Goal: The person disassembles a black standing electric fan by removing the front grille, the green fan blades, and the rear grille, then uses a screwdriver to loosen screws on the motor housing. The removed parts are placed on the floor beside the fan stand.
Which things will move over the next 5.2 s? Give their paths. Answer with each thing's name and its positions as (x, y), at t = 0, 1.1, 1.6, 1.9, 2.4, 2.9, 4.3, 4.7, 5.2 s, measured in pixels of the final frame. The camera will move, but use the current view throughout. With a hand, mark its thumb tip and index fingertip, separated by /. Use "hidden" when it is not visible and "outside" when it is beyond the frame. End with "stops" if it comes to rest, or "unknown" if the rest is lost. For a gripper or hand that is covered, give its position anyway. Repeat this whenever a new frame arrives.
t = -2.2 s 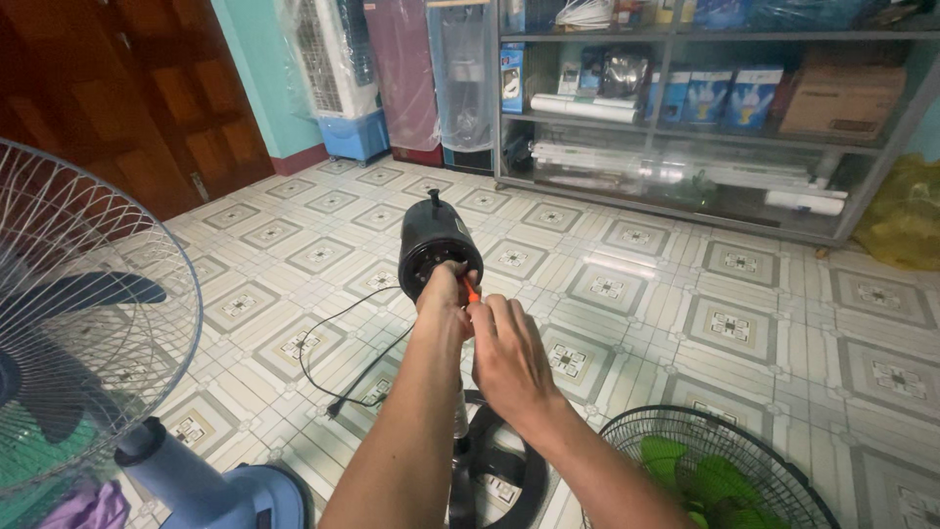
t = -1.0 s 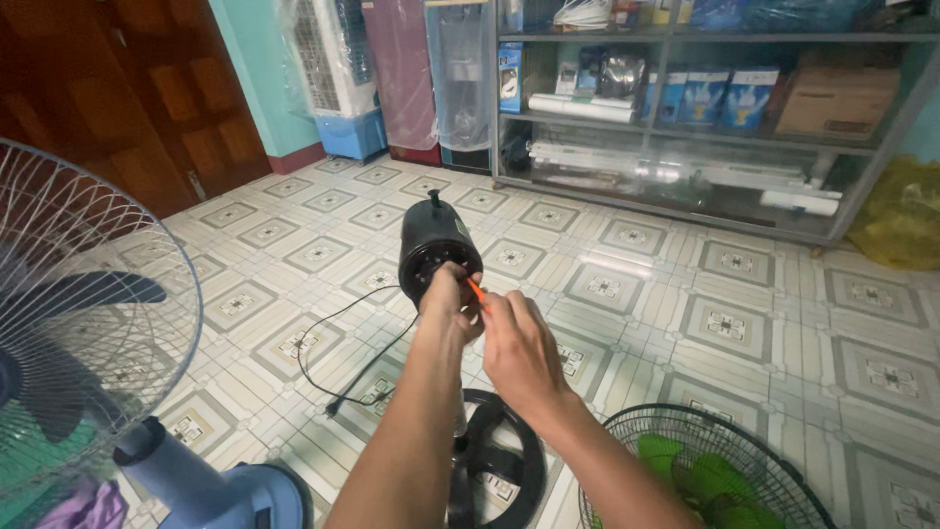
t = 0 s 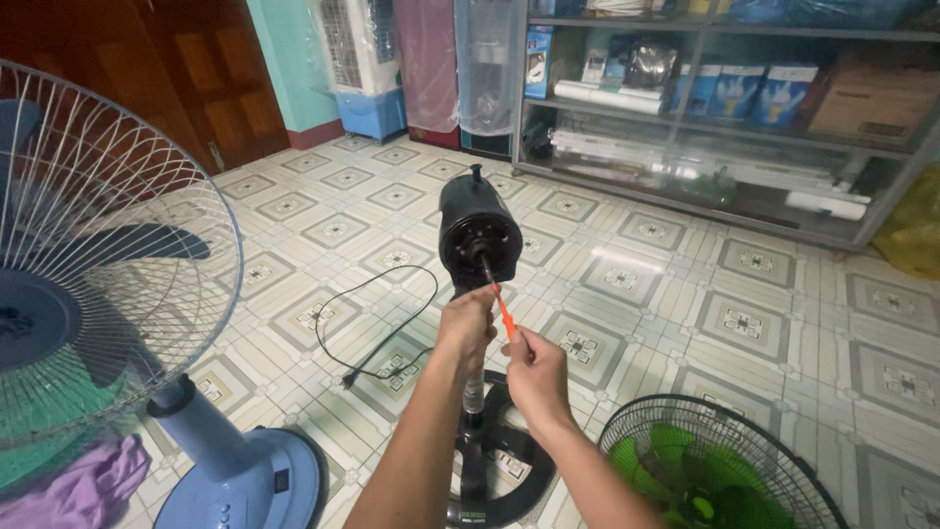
orange screwdriver: (507, 319) (503, 307) (501, 292) (499, 288) (501, 287) (504, 298) (498, 290) (498, 306) (483, 306)
left hand: (490, 293)/(496, 292) (485, 274)/(495, 279) (476, 256)/(483, 274) (487, 260)/(486, 278) (488, 271)/(490, 278) (491, 266)/(501, 280) (493, 272)/(500, 281) (488, 276)/(499, 282) (486, 280)/(492, 288)
right hand: (515, 332)/(503, 337) (505, 301)/(493, 302) (504, 287)/(499, 291) (499, 296)/(493, 307) (500, 294)/(512, 274) (501, 302)/(507, 299) (504, 300)/(506, 298) (501, 303)/(501, 303) (501, 298)/(493, 303)

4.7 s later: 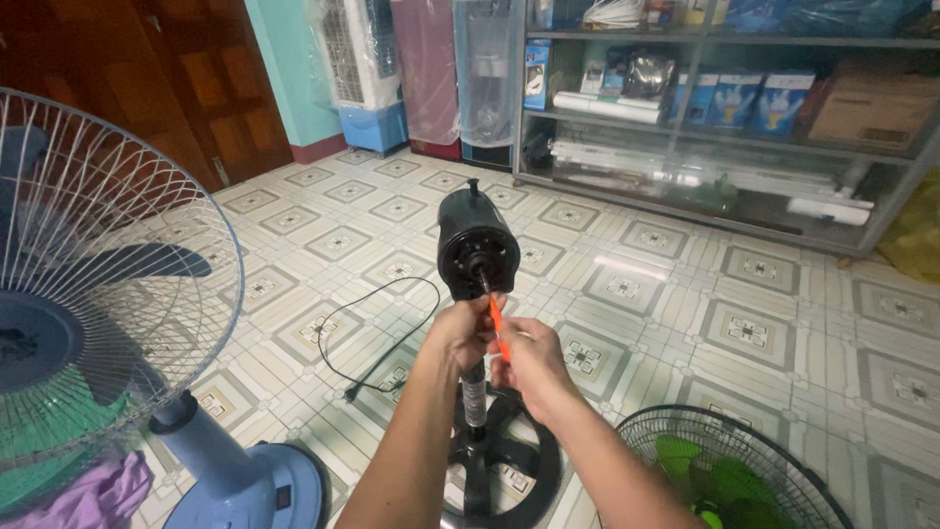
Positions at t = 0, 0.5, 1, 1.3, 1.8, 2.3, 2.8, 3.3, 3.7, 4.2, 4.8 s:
orange screwdriver: (498, 325) (483, 325) (488, 339) (494, 336) (497, 290) (493, 279) (495, 280) (487, 273) (485, 265) (493, 273) (501, 287)
left hand: (489, 294)/(500, 300) (486, 298)/(493, 306) (477, 301)/(489, 300) (469, 307)/(482, 316) (466, 281)/(461, 276) (490, 276)/(471, 258) (489, 288)/(473, 259) (490, 294)/(472, 263) (488, 290)/(473, 261) (481, 261)/(478, 276) (481, 258)/(495, 272)
right hand: (501, 323)/(501, 322) (501, 318)/(493, 323) (485, 321)/(480, 320) (490, 331)/(481, 327) (504, 315)/(510, 292) (505, 284)/(495, 284) (505, 279)/(492, 285) (492, 277)/(482, 282) (489, 289)/(490, 272) (496, 279)/(494, 260) (494, 293)/(497, 286)

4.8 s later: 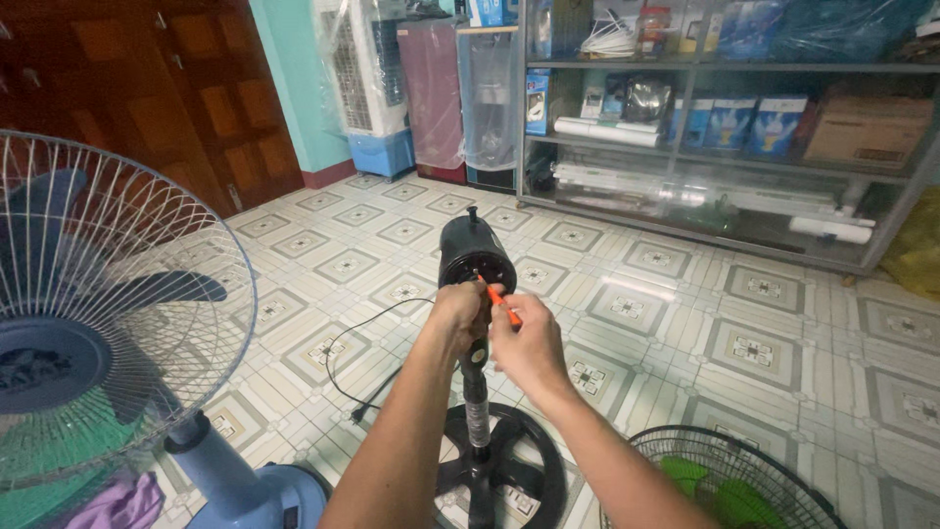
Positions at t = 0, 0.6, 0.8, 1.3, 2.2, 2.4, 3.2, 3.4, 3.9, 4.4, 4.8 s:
left hand: (483, 275)/(496, 289) (480, 278)/(492, 293) (488, 278)/(485, 302) (482, 279)/(489, 295) (480, 269)/(474, 283) (482, 268)/(467, 285) (475, 263)/(467, 282) (471, 265)/(466, 283) (475, 268)/(470, 287) (481, 268)/(483, 285) (477, 269)/(465, 287)
right hand: (494, 308)/(498, 302) (486, 315)/(492, 307) (494, 319)/(494, 302) (492, 311)/(491, 308) (497, 322)/(497, 303) (499, 325)/(495, 306) (495, 325)/(493, 309) (499, 319)/(506, 308) (498, 322)/(495, 312) (481, 329)/(499, 293) (491, 322)/(497, 300)

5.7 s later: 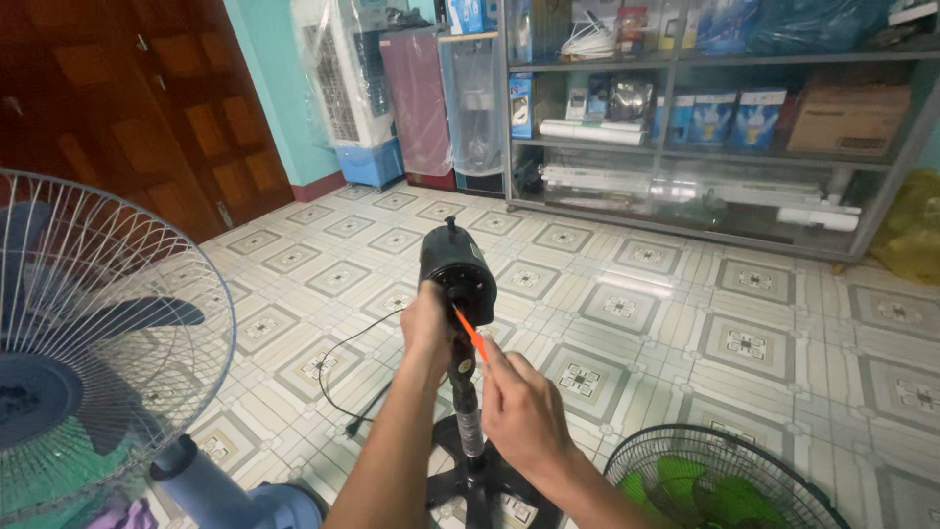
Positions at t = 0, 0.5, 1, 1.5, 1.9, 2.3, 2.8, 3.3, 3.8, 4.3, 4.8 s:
orange screwdriver: (472, 334) (485, 346) (487, 375) (464, 377) (460, 364) (472, 366) (470, 350) (470, 347) (454, 336) (452, 324) (455, 335)
left hand: (432, 286)/(446, 300) (433, 340)/(448, 345) (451, 340)/(468, 342) (444, 334)/(457, 345) (452, 329)/(459, 338) (459, 327)/(471, 332) (457, 313)/(467, 313) (455, 309)/(467, 318) (459, 316)/(476, 320) (468, 310)/(477, 316) (453, 305)/(473, 315)
right hand: (488, 369)/(488, 338) (519, 363)/(500, 354) (506, 378)/(485, 373) (465, 388)/(453, 388) (453, 388)/(450, 379) (470, 381)/(475, 359) (471, 366)/(473, 343) (464, 355)/(473, 338) (449, 345)/(460, 333) (458, 355)/(461, 333) (461, 366)/(453, 343)

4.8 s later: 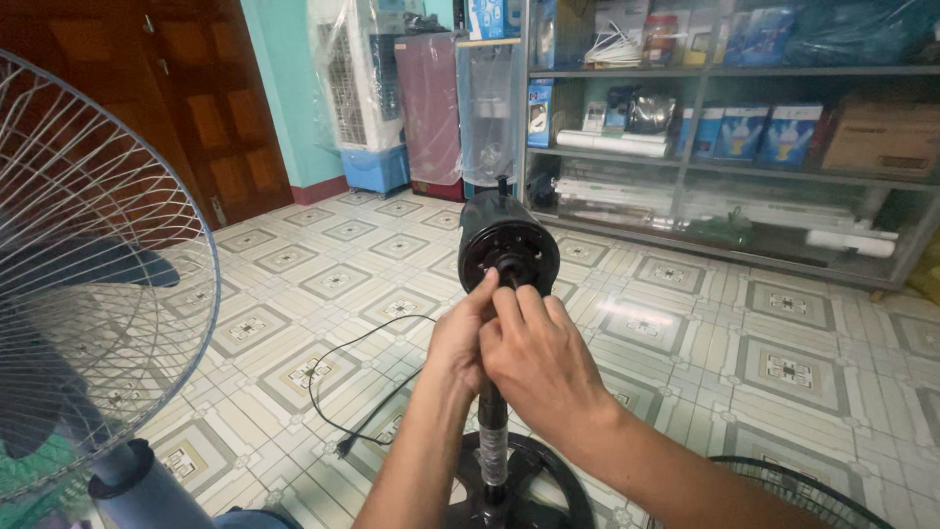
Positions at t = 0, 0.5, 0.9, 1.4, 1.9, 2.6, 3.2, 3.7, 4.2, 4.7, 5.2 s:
left hand: (487, 273)/(511, 287) (485, 271)/(504, 290) (485, 273)/(505, 287) (488, 275)/(503, 292) (486, 277)/(503, 284) (482, 275)/(500, 287) (478, 282)/(478, 285) (487, 286)/(484, 270) (482, 288)/(474, 274) stops
right hand: (503, 343)/(494, 311) (503, 349)/(494, 321) (484, 349)/(499, 313) (486, 348)/(505, 301) (490, 330)/(505, 304) (496, 341)/(500, 301) (505, 329)/(503, 296) (497, 332)/(485, 285) (496, 360)/(480, 323) (515, 349)/(506, 327) (511, 343)/(508, 327)

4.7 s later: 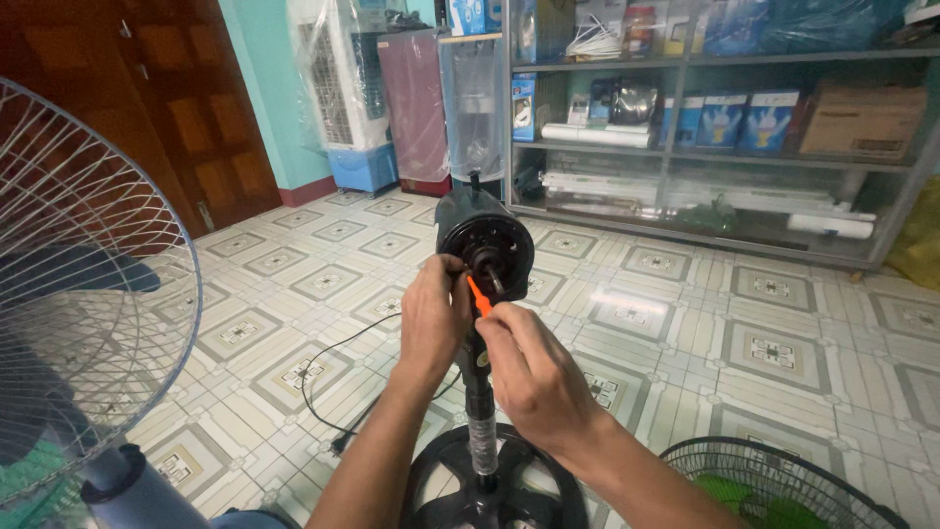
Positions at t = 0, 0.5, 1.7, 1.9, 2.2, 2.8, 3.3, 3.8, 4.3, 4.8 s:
orange screwdriver: (480, 300) (480, 298) (465, 281) (463, 278) (469, 288) (474, 288) (489, 298) (563, 381) (531, 528) outside
left hand: (462, 275)/(455, 265) (464, 275)/(455, 268) (464, 277)/(454, 263) (463, 278)/(454, 261) (462, 279)/(456, 263) (464, 275)/(459, 262) (455, 275)/(444, 270) (472, 388)/(484, 389) outside outside
right hand: (493, 342)/(483, 321) (489, 336)/(485, 321) (464, 324)/(472, 268) (475, 324)/(467, 271) (468, 331)/(464, 284) (485, 334)/(474, 300) (488, 320)/(503, 301) (532, 370)/(536, 371) (513, 528)/outside outside

